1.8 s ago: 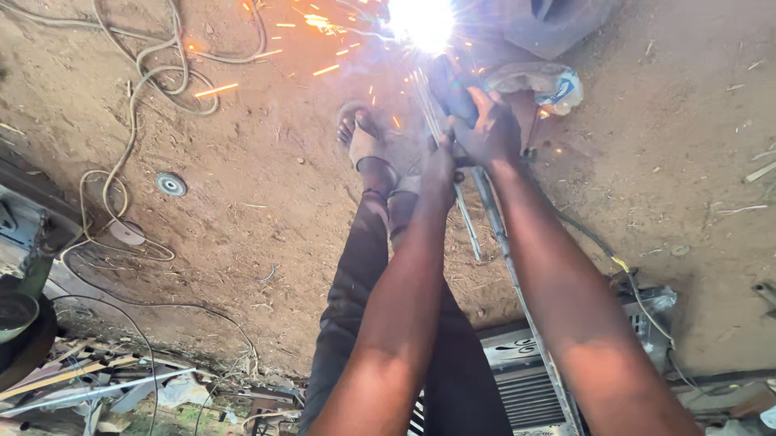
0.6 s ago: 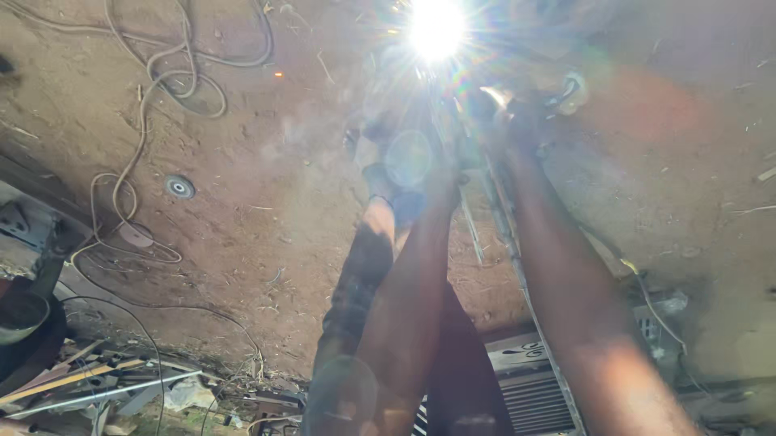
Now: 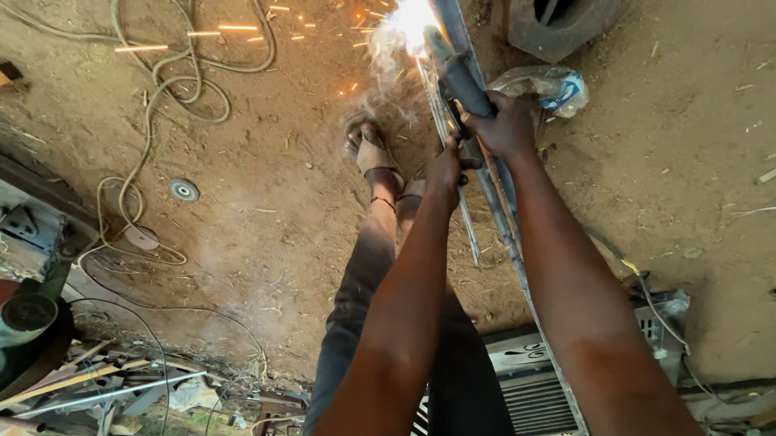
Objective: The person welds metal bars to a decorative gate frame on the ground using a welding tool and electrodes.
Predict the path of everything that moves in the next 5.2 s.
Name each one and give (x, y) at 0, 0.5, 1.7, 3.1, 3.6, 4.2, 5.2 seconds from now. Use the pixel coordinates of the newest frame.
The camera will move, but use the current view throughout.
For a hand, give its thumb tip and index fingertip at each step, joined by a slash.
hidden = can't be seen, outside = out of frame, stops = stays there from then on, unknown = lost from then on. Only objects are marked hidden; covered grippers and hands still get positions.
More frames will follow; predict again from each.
welding electrode holder: (462, 82) (488, 116) (730, 271) (616, 429) (600, 415) (612, 405) (583, 377)
bunch of welding electrodes: (447, 155) (446, 178) (486, 223) (506, 346) (523, 369) (565, 404) (436, 324)
single welding electrode: hidden hidden hidden (548, 365) (557, 356) (547, 355) (503, 337)
left hand: (452, 133)/(462, 133) (459, 186)/(464, 182) (488, 239)/(477, 243) (494, 394)/(466, 382) (528, 415)/(490, 398) outside (459, 353)/(452, 344)
right hand: (466, 119)/(480, 102) (478, 157)/(498, 133) (704, 284)/(708, 275) outside/(580, 432) outside/(574, 418) outside/(600, 420) (563, 427)/(571, 380)

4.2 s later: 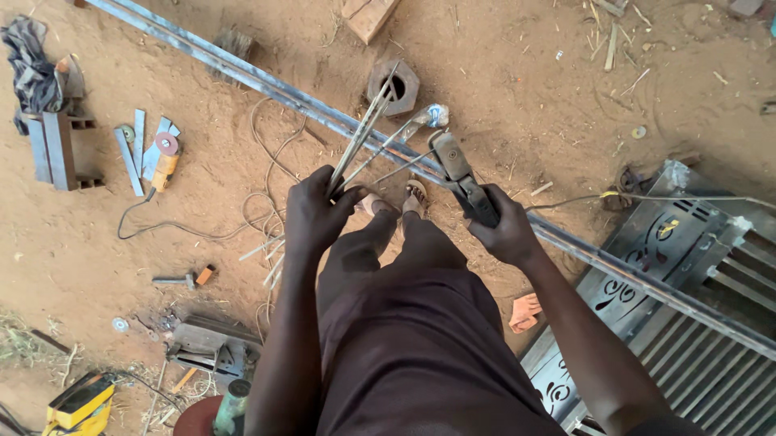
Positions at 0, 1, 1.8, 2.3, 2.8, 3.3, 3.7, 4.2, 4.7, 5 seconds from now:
welding electrode holder: (464, 182) (444, 179) (456, 100) (458, 63) (487, 102) (469, 99) (481, 89) (451, 101) (459, 99) (462, 96)
bunch of welding electrodes: (346, 157) (292, 165) (238, 256) (328, 206) (484, 138) (475, 132) (481, 110) (465, 146) (472, 144) (467, 132)
single welding electrode: (394, 171) (373, 179) hidden hidden (419, 87) (408, 84) (418, 89) (388, 95) (400, 95) (402, 96)
left hand: (365, 190)/(338, 198) (318, 177)/(319, 179) (264, 238)/(274, 236) (358, 202)/(368, 202) (480, 154)/(469, 137) (478, 149)/(466, 136) (482, 116)/(464, 110) (474, 156)/(456, 147) (478, 153)/(459, 147) (474, 139)/(455, 131)
right hand: (468, 219)/(472, 198) (442, 210)/(455, 192) (457, 99)/(453, 77) (447, 69)/(459, 40) (484, 136)/(489, 107) (459, 133)/(469, 105) (476, 116)/(480, 115) (451, 139)/(455, 111) (457, 136)/(458, 111) (463, 126)/(462, 109)

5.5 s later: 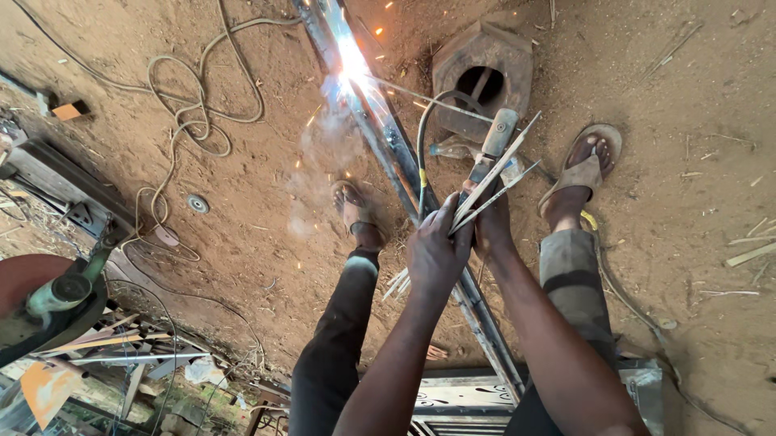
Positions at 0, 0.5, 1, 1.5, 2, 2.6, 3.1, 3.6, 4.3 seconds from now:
bunch of welding electrodes: (464, 208) (463, 210) (465, 208) (465, 206) (468, 205) (480, 201) (475, 200) (474, 204) (470, 206)
left hand: (471, 219)/(453, 192) (469, 220)/(453, 195) (472, 218)/(456, 193) (474, 218)/(457, 192) (476, 216)/(460, 191) (486, 206)/(478, 173) (481, 208)/(472, 176) (480, 209)/(472, 178) (478, 213)/(468, 179)
right hand: (469, 186)/(478, 167) (466, 186)/(477, 171) (469, 183)/(478, 171) (471, 182)/(479, 168) (474, 179)/(479, 174) (481, 167)/(477, 172) stops

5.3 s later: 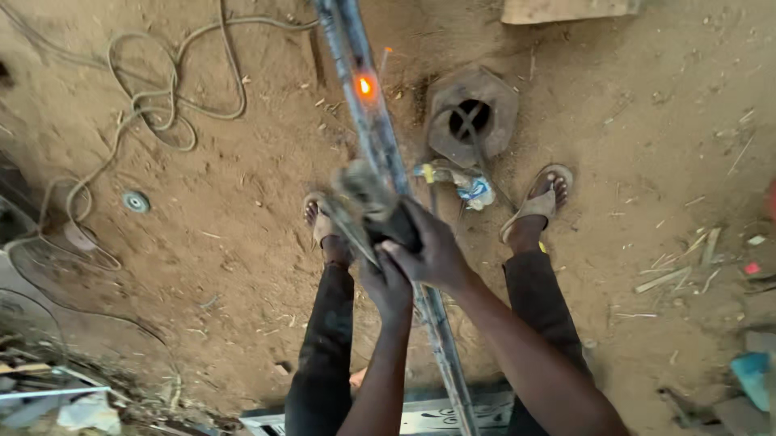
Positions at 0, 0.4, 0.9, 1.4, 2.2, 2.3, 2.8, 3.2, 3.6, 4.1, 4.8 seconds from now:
welding electrode holder: (382, 212) (287, 189) (297, 171) (307, 164) (308, 161) (308, 160) (310, 154) stops
bunch of welding electrodes: (354, 235) (352, 216) (350, 196) (354, 194) (348, 188) (350, 185) (357, 177) (353, 179) (359, 175) (360, 177) (367, 175)
single welding electrode: (323, 114) (275, 109) (287, 98) (306, 100) (304, 98) (305, 97) (307, 93) stops
left hand: (381, 248)/(377, 238) (344, 197)/(351, 185) (352, 187)/(359, 175) (344, 181)/(353, 170) (347, 174)/(359, 163) (350, 171)/(362, 162) (354, 164)/(368, 155) (349, 163)/(365, 156) (355, 162)/(370, 154) (355, 162)/(367, 153) (365, 161)/(375, 153)
right hand: (390, 244)/(398, 194) (321, 227)/(304, 172) (328, 206)/(313, 157) (326, 202)/(328, 150) (324, 195)/(331, 147) (326, 193)/(332, 145) (326, 188)/(333, 139) (326, 186)/(333, 137) (326, 187)/(331, 139) (330, 184)/(338, 136) (331, 187)/(337, 140)

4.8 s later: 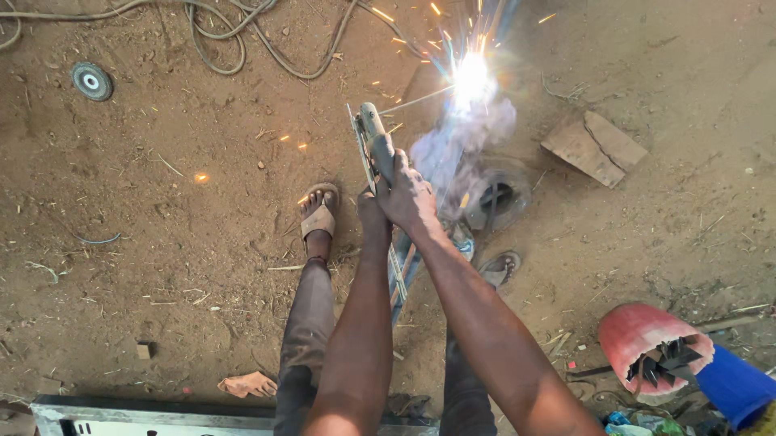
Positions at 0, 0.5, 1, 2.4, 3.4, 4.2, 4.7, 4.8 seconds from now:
welding electrode holder: (380, 147) (379, 144) (379, 148) (389, 153) (478, 179) (477, 178) (484, 180) (486, 179)
bunch of welding electrodes: (372, 194) (373, 193) (372, 196) (376, 191) (476, 197) stops
single welding electrode: (416, 101) (414, 98) (413, 103) (418, 110) (482, 115) (485, 115) (492, 121) (493, 120)
left hand: (380, 181)/(387, 180) (381, 178)/(388, 180) (381, 181)/(389, 184) (386, 192)/(391, 186) (463, 196)/(482, 166) (457, 205)/(482, 172) stops
right hand: (382, 181)/(403, 148) (379, 182)/(403, 146) (378, 180)/(401, 148) (385, 185)/(401, 161) (457, 185)/(455, 188) (470, 183)/(458, 181) (469, 186)/(465, 184) (473, 185)/(465, 184)

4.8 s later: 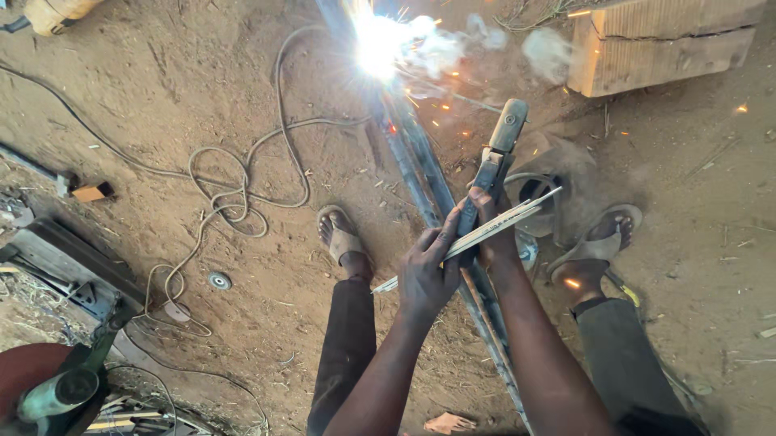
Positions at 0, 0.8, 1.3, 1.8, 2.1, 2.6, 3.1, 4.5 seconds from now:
left hand: (454, 253)/(454, 210) (457, 260)/(462, 214) (456, 261)/(466, 220) (457, 261)/(467, 218) (455, 260)/(464, 217) (454, 261)/(462, 218) (450, 261)/(462, 217) (456, 253)/(461, 211)
right hand: (476, 190)/(474, 186) (487, 184)/(472, 185) (491, 177)/(469, 184) (489, 179)/(468, 185) (487, 179)/(466, 186) (485, 179)/(465, 186) (485, 180)/(466, 187) (486, 165)/(464, 177)

